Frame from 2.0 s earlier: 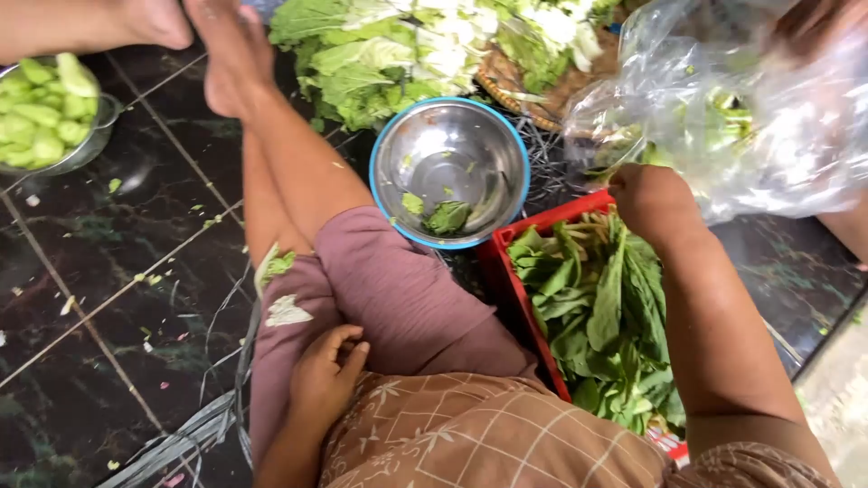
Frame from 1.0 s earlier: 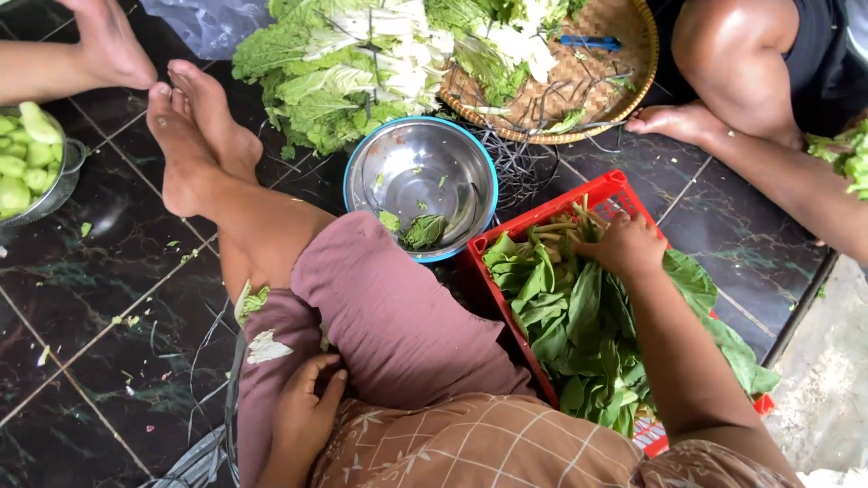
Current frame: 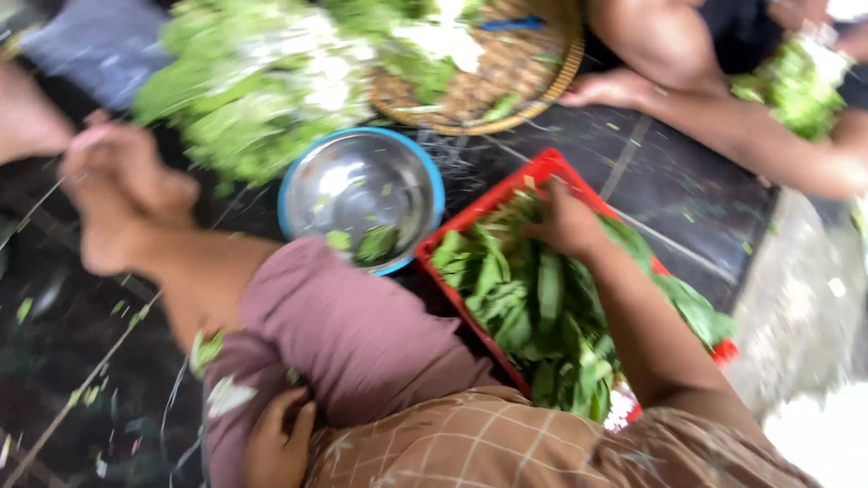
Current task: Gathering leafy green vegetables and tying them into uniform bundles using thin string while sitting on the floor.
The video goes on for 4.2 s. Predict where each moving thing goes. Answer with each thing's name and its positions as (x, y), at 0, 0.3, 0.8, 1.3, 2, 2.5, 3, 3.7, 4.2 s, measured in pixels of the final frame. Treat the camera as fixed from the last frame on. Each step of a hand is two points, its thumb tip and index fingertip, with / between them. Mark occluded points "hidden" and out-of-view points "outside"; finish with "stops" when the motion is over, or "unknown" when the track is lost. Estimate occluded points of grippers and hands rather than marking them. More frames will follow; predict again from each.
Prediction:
bunch of leafy greens: (576, 291) (568, 284) (580, 284) (573, 281) (567, 241) (409, 217) (287, 354) (317, 341) (308, 339)
left hand: (309, 408)/(303, 391) (322, 388)/(319, 372) (307, 401)/(304, 385) (312, 406)/(306, 391) (313, 404)/(305, 388) (304, 392)/(321, 378) (250, 412)/(302, 373) (305, 383)/(324, 380) (301, 380)/(320, 387)
right hand: (521, 233)/(545, 181) (499, 242)/(508, 226) (520, 227)/(535, 206) (525, 236)/(555, 196) (554, 208)/(554, 199) (410, 194)/(407, 192) (360, 394)/(317, 407) (335, 364)/(352, 338) (360, 343)/(361, 322)

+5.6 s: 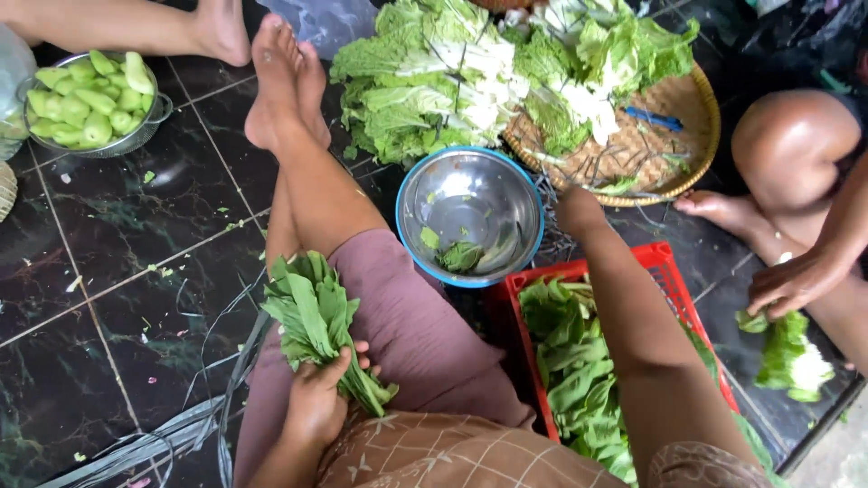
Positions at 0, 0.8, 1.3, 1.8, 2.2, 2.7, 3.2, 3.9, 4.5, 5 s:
bunch of leafy greens: (320, 325) (347, 308) (352, 306) (342, 306) (410, 305) (407, 304) (370, 313) (387, 305) stops
thin grey tying string: hidden (545, 154) hidden hidden hidden (397, 351) (397, 363) (411, 333) (395, 349) (438, 345)
left hand: (348, 350)/(350, 343) (368, 356)/(372, 329) (371, 361)/(369, 336) (371, 338)/(367, 364) (394, 352)/(355, 356) (373, 361)/(378, 326) (388, 393)/(406, 372) (398, 348)/(373, 307) (390, 356)/(358, 317) (413, 337)/(358, 275)
right hand: (561, 205)/(564, 213) (537, 186)/(551, 167) (369, 360)/(354, 341) (407, 374)/(385, 349) (392, 388)/(354, 380) (411, 357)/(391, 341) (410, 347)/(398, 341) (413, 339)/(412, 349) (396, 344)/(389, 335) (430, 337)/(420, 334)

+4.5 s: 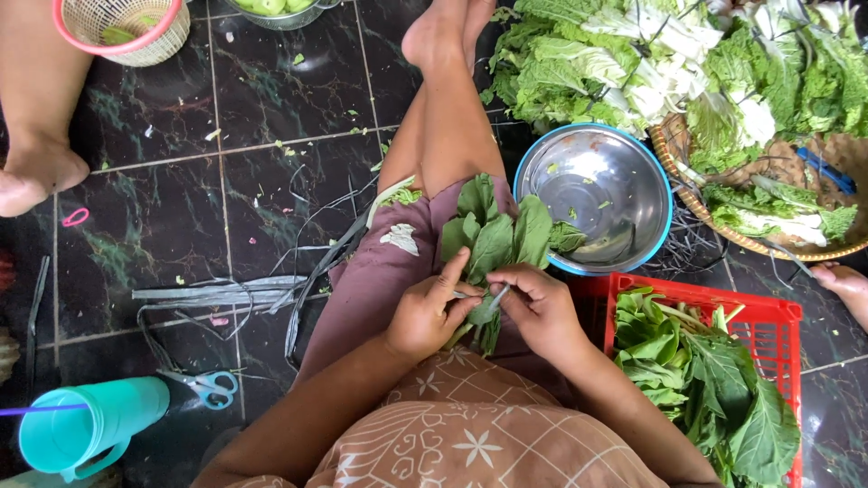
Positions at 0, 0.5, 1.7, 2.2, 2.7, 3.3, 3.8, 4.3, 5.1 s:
bunch of leafy greens: (494, 248) (499, 247) (502, 245) (502, 242) (503, 249) (506, 248) (510, 239) stops
thin grey tying string: (488, 294) (534, 307) (488, 275) (506, 304) (471, 306) (479, 290) (488, 279) (509, 290) (496, 285)
left hand: (478, 299)/(467, 251) (505, 291)/(477, 213) (492, 273)/(495, 268) (500, 288)/(508, 292) (498, 288)/(497, 294) (502, 286)/(501, 286) (486, 278)/(483, 278) (507, 290)/(496, 272) (497, 274)/(499, 279)
right hand: (491, 290)/(487, 280) (532, 296)/(524, 289) (500, 314)/(495, 299) (505, 296)/(512, 289) (504, 298)/(506, 288) (517, 297)/(521, 293) (537, 284)/(541, 281) (537, 306)/(537, 297) (509, 290)/(508, 295)

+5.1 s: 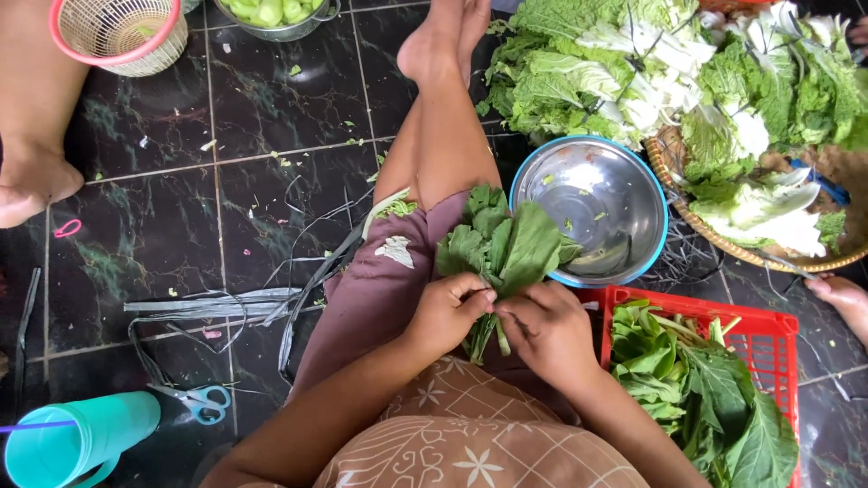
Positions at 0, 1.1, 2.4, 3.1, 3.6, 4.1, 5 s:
bunch of leafy greens: (499, 255) (503, 256) (503, 259) (503, 257) (495, 251) (247, 182) (246, 204)
thin grey tying string: (491, 301) (494, 314) (483, 311) (479, 308) (465, 298) (278, 220) (273, 221)
left hand: (492, 289)/(493, 294) (489, 310)/(470, 265) (474, 301)/(476, 268) (469, 300)/(461, 280) (468, 319)/(452, 264) (302, 245)/(257, 226) (419, 319)/(419, 272)
right hand: (503, 306)/(502, 311) (496, 313)/(497, 308) (499, 326)/(502, 338) (507, 327)/(513, 340) (532, 324)/(527, 307) (556, 315)/(556, 296) (702, 335)/(688, 324)

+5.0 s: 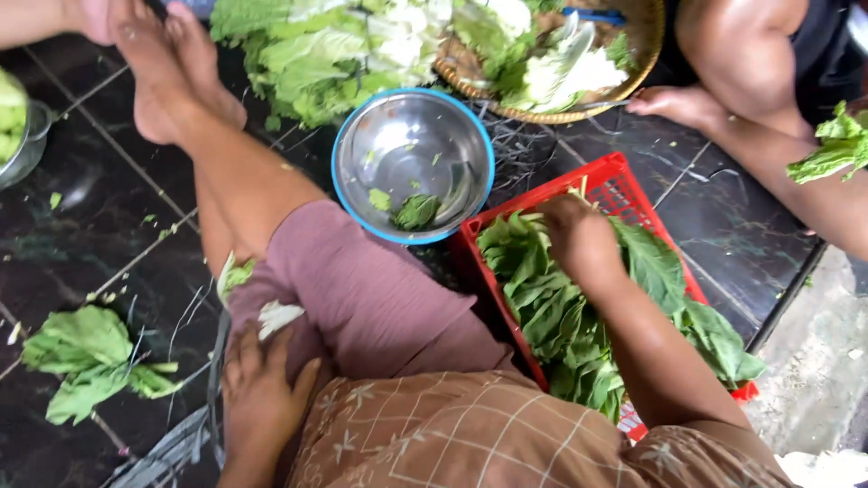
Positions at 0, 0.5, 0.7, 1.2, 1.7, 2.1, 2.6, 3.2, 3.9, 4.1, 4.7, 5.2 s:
bunch of leafy greens: (637, 285) (637, 282) (635, 284) (626, 267) (570, 228) (641, 249) (385, 228) (335, 301) (330, 291) (331, 288) (307, 294) (305, 316)
left hand: (316, 365)/(289, 324) (312, 366)/(285, 331) (312, 366)/(284, 331) (312, 368)/(287, 333) (315, 369)/(290, 332) (312, 366)/(287, 334) (342, 353)/(413, 316) (320, 331)/(344, 319) (348, 343)/(355, 325) (349, 342)/(372, 323) (355, 347)/(377, 320) (369, 344)/(377, 318)
right hand: (554, 218)/(539, 215) (543, 242)/(541, 228) (551, 247)/(554, 239) (599, 218)/(597, 205) (558, 224)/(540, 210) (614, 227)/(601, 201) (387, 287)/(394, 240) (428, 331)/(366, 330) (381, 336)/(400, 314) (370, 351)/(368, 291) (387, 375)/(366, 318) (382, 388)/(346, 366)

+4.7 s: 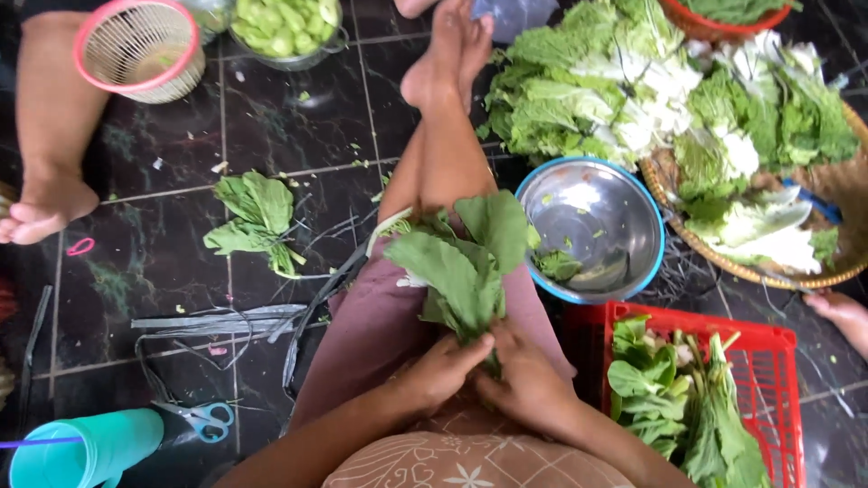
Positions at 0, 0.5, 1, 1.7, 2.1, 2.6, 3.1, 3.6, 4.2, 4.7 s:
bunch of leafy greens: (464, 271) (463, 287) (457, 285) (425, 195) (485, 291) (471, 285) (458, 283) (447, 281) (450, 278) (463, 281)
thin grey tying string: hidden hidden (561, 238) (540, 233) (414, 285) (388, 294) (458, 339) (450, 337) (457, 343) (474, 316)
left hand: (490, 337)/(506, 328) (495, 343)/(503, 327) (479, 340)/(482, 355) (463, 256)/(472, 254) (497, 346)/(499, 349) (479, 338)/(484, 340) (476, 337)/(475, 341) (472, 332)/(467, 339) (472, 320)/(457, 318) (478, 336)/(450, 330)
right hand: (480, 378)/(488, 321) (504, 384)/(477, 347) (540, 211)/(544, 207) (531, 206)/(523, 207) (487, 302)/(473, 297) (489, 332)/(481, 332) (465, 351)/(453, 335) (498, 345)/(438, 319) (459, 332)/(448, 329) (487, 288)/(474, 279)

